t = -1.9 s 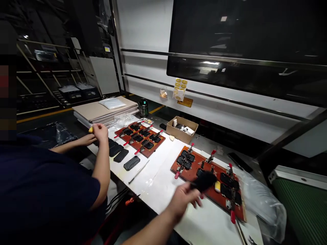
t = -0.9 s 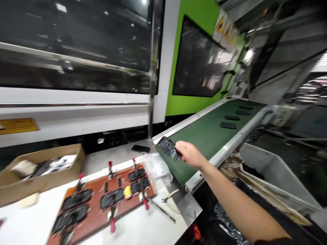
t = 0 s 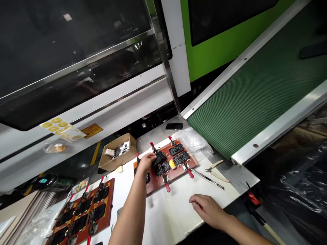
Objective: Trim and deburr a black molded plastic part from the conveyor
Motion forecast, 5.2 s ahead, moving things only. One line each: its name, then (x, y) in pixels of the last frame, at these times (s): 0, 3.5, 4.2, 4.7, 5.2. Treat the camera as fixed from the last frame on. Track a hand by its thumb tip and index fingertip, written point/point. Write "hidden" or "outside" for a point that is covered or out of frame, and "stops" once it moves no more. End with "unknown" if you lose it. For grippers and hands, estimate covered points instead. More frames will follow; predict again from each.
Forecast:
black molded plastic part: hidden (140, 172) (196, 229) outside outside
cream-handled cutting pliers: (215, 170) (215, 170) (215, 170) (215, 168) outside
left hand: (156, 156)/(155, 156) (146, 167)/(145, 168) (192, 231)/(193, 216) outside/(189, 217) outside/(160, 228)
right hand: (195, 204)/(190, 205) (194, 210)/(192, 211) (203, 223)/(197, 223) (219, 174)/(214, 164) outside

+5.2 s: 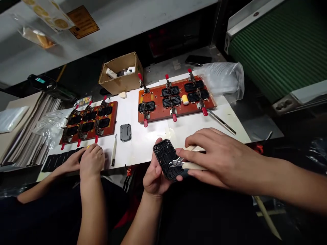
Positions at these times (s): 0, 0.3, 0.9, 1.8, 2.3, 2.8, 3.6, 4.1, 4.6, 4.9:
black molded plastic part: (168, 159) (165, 163) (165, 160) (176, 151) (49, 8) (169, 129) (186, 150) (187, 151) (191, 155) (194, 155)
cream-handled cutting pliers: (184, 161) (178, 163) (181, 159) (239, 113) stops
slim metal utility knife: (222, 122) (222, 122) (222, 122) (215, 126) (214, 127) (220, 133) (193, 158) (193, 159) (201, 139) (210, 146)
left hand: (162, 166)/(159, 141) (161, 171)/(156, 143) (161, 168)/(160, 144) (184, 165)/(169, 134) (83, 23)/outside (178, 131)/(167, 119) (192, 159)/(187, 142) (192, 161)/(190, 142) (196, 165)/(194, 145) (198, 165)/(197, 145)
right hand: (189, 171)/(177, 156) (177, 176)/(171, 168) (175, 166)/(186, 172) (215, 127)/(213, 123) (216, 131)/(214, 127) (220, 136)/(215, 134) (202, 159)/(192, 151) (201, 159)/(192, 155) (207, 142)/(200, 137) (200, 147)/(205, 150)

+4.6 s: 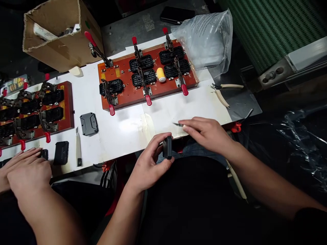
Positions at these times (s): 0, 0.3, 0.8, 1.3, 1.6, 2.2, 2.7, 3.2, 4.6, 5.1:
black molded plastic part: (168, 148) (170, 147) (169, 147) (166, 144) (175, 154) (171, 138) (166, 143) (168, 144) (172, 149) (151, 123)
slim metal utility knife: (180, 125) (190, 132) (193, 129) (198, 144) (195, 124) (196, 134) (178, 149) (180, 150) (187, 118) (193, 104)
left hand: (174, 158)/(171, 135) (176, 157)/(174, 134) (176, 156)/(172, 134) (175, 155)/(169, 133) (182, 166)/(182, 140) (178, 149)/(169, 124) (173, 154)/(167, 131) (174, 155)/(168, 132) (180, 161)/(176, 136) (147, 124)/(131, 112)
right hand: (186, 129)/(178, 124) (177, 138)/(184, 139) (180, 136)/(173, 122) (181, 148)/(175, 144) (180, 125)/(183, 129) (178, 140)/(180, 138) (186, 151)/(174, 142) (186, 153)/(174, 145) (192, 122)/(185, 115) (170, 71)/(165, 65)

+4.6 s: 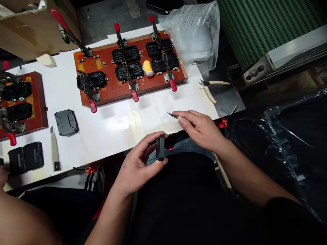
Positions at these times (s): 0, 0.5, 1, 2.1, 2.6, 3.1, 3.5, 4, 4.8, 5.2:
black molded plastic part: (160, 148) (138, 121) (153, 123) stops
slim metal utility knife: (175, 116) (191, 102) stops
yellow cylindrical tool: (148, 68) (148, 68) (154, 102) (155, 117) (151, 108) (160, 124) (163, 126) (160, 122) (160, 113) (157, 114)
left hand: (168, 160)/(164, 135) (133, 123)/(115, 110) (155, 134)/(143, 114) (155, 131)/(146, 115) stops
right hand: (180, 120)/(173, 112) (156, 66)/(151, 59) (149, 105)/(143, 95) (151, 116)/(145, 110) (151, 113)/(145, 109) (159, 121)/(150, 121) (162, 121)/(153, 123) (160, 119)/(153, 119) (159, 117)/(156, 115) (156, 118)/(153, 117)

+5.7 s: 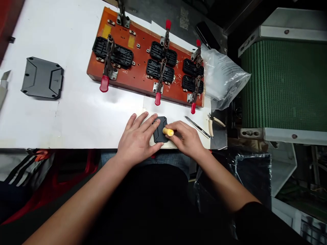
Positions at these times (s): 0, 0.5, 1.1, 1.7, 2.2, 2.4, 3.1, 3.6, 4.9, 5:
black molded plastic part: (160, 130) (160, 130) (159, 126) (161, 171) (100, 187) (98, 185) (83, 171) (147, 169) (155, 130) (154, 131)
yellow cylindrical tool: (168, 132) (175, 89) (178, 78) stops
orange air blow gun: hidden hidden (211, 150) (218, 176) (163, 174) (152, 170) (176, 177) (267, 181) hidden hidden
left hand: (161, 142)/(160, 121) (158, 142)/(160, 122) (159, 137)/(161, 113) (165, 184)/(169, 149) (113, 188)/(102, 165) (110, 192)/(100, 168) (98, 168)/(92, 161) (159, 178)/(147, 157) (156, 132)/(151, 124) (153, 131)/(150, 124)
right hand: (171, 135)/(167, 130) (171, 91)/(179, 82) (188, 158)/(183, 164) (206, 171)/(206, 168) (159, 177)/(165, 165) (147, 178)/(155, 166) (166, 181)/(170, 172) (243, 172)/(243, 165) (217, 66)/(219, 65) unknown

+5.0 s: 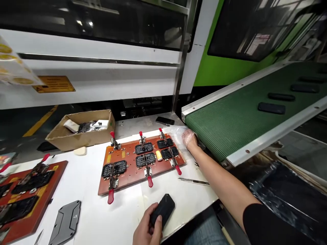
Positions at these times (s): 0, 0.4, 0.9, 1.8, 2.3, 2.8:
black molded plastic part: (162, 212) (161, 209) (160, 205) (166, 208) (151, 205) (166, 222)
small clear plastic bag: hidden hidden (193, 149) (180, 215) (185, 213) (179, 223)

